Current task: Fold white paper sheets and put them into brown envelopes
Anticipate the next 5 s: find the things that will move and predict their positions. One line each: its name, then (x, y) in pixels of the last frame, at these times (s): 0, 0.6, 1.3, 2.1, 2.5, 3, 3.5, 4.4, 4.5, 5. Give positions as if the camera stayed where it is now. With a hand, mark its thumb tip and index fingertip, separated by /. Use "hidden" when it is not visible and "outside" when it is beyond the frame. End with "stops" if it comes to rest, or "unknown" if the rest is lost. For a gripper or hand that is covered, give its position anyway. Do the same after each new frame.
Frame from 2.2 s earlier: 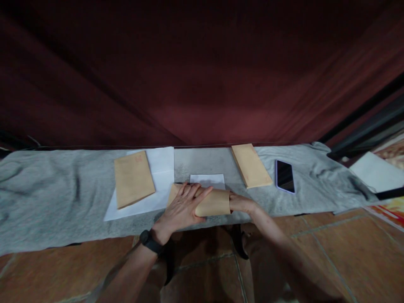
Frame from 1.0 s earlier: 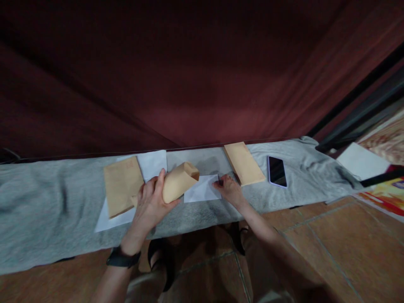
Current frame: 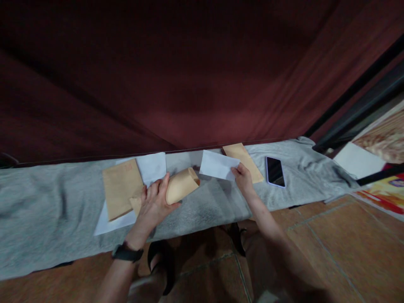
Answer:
brown envelope: (169, 190) (169, 193) (174, 195) (177, 194) (180, 194) (180, 192) (181, 191) (188, 176) (188, 174) (200, 183)
folded white paper sheet: (219, 166) (218, 180) (211, 183) (209, 181) (211, 181) (211, 181) hidden hidden hidden hidden
left hand: (177, 201)/(167, 175) (178, 202)/(171, 176) (185, 204)/(178, 177) (189, 204)/(180, 176) (192, 205)/(182, 176) (193, 205)/(183, 176) (193, 204)/(184, 176) (203, 189)/(200, 185) (203, 189)/(200, 185) (204, 202)/(201, 196)
right hand: (231, 169)/(229, 167) (227, 179)/(228, 182) (215, 181)/(215, 186) (202, 187)/(201, 191) (201, 188)/(201, 195) (202, 188)/(203, 191) unknown

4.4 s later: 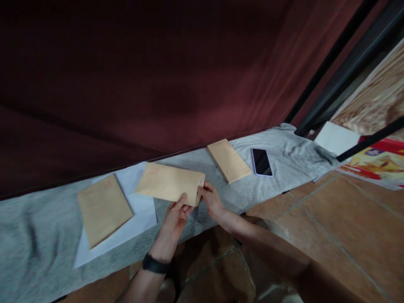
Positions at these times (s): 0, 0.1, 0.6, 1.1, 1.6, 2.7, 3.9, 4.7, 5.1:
brown envelope: (172, 183) (171, 182) (186, 188) (187, 194) (188, 193) (190, 192) (190, 194) (189, 183) (189, 183)
left hand: (189, 194)/(187, 191) (189, 195)/(186, 191) (192, 208)/(190, 202) (193, 212)/(186, 206) (182, 198)/(185, 193) (199, 201)/(200, 187) (193, 215)/(186, 199) (188, 202)/(181, 184) (195, 203)/(192, 190)
right hand: (196, 188)/(196, 189) (196, 189)/(196, 188) (203, 192)/(204, 193) (195, 201)/(189, 190) (191, 211)/(186, 196) (203, 194)/(195, 199) (198, 215)/(190, 206) (200, 198)/(197, 185) (200, 192)/(195, 186)

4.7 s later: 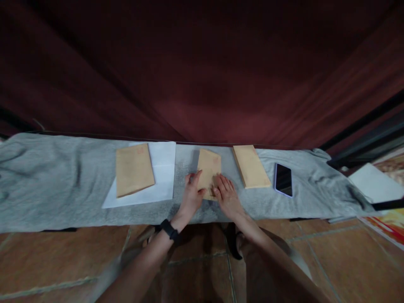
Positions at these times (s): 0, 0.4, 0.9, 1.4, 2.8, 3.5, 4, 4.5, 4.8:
left hand: (203, 190)/(202, 172) (209, 193)/(210, 180) (217, 204)/(217, 190) (215, 204)/(217, 192) unknown
right hand: (216, 190)/(215, 177) (216, 185)/(212, 178) (208, 167)/(206, 159) (200, 177)/(195, 170) (204, 200)/(202, 186) (208, 196)/(209, 182) (210, 194)/(217, 180) (213, 193)/(214, 180) (217, 191)/(216, 179)

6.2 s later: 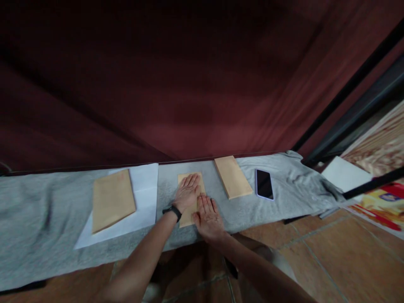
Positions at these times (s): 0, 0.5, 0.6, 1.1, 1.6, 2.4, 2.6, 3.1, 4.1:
brown envelope: (193, 198) (193, 198) (193, 198) (193, 198) (192, 198) (203, 187) (192, 186) (192, 189) (195, 203)
left hand: (197, 187)/(199, 178) (197, 199)/(202, 190) (197, 208)/(202, 197) (188, 219)/(182, 202) (190, 216)/(171, 197) (189, 201)/(189, 195) (196, 207)/(196, 202) (185, 210)/(184, 201) (180, 219)/(183, 205)
right hand: (194, 214)/(199, 198) (197, 212)/(200, 198) (198, 212)/(200, 198) (199, 212)/(201, 197) (198, 211)/(200, 196) (206, 195)/(202, 185) (212, 193)/(203, 188) (204, 203)/(202, 200) (196, 188)/(198, 178)

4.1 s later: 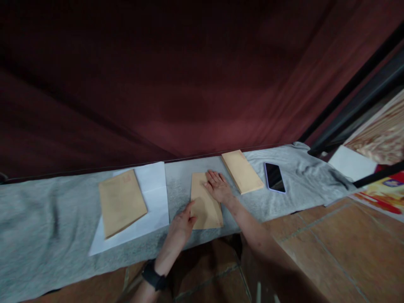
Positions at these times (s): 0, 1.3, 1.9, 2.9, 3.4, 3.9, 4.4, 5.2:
brown envelope: (206, 199) (205, 198) (206, 199) (201, 182) (201, 184) stops
left hand: (193, 217)/(195, 203) (197, 222)/(191, 203) (199, 221)/(189, 203) (195, 206)/(191, 191) (222, 226)/(216, 204) (224, 228)/(217, 206) (225, 230)/(214, 211) (228, 236)/(211, 211)
right hand: (206, 184)/(206, 175) (200, 222)/(191, 212) (212, 183)/(213, 174) (213, 198)/(214, 197) (215, 200)/(215, 202) (220, 199)/(220, 193) (208, 208)/(202, 198) (216, 205)/(212, 192)

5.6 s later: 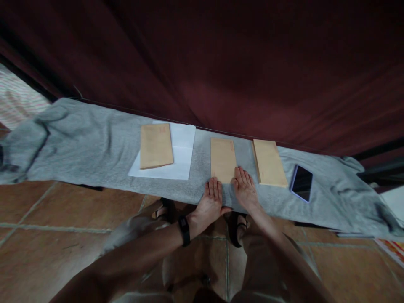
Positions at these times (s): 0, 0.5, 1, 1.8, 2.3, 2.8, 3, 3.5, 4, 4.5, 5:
left hand: (230, 209)/(220, 183) (231, 208)/(219, 183) (219, 187)/(218, 185) (229, 168)/(223, 158) (222, 171)/(222, 166) unknown
right hand: (236, 181)/(236, 170) (238, 179)/(238, 173) (236, 177)/(236, 177) (244, 171)/(239, 167) (227, 179)/(226, 166) (221, 185)/(224, 170) (222, 185)/(225, 171) (228, 184)/(230, 171) (226, 183)/(230, 170) (226, 184)/(231, 170) (235, 180)/(234, 173)

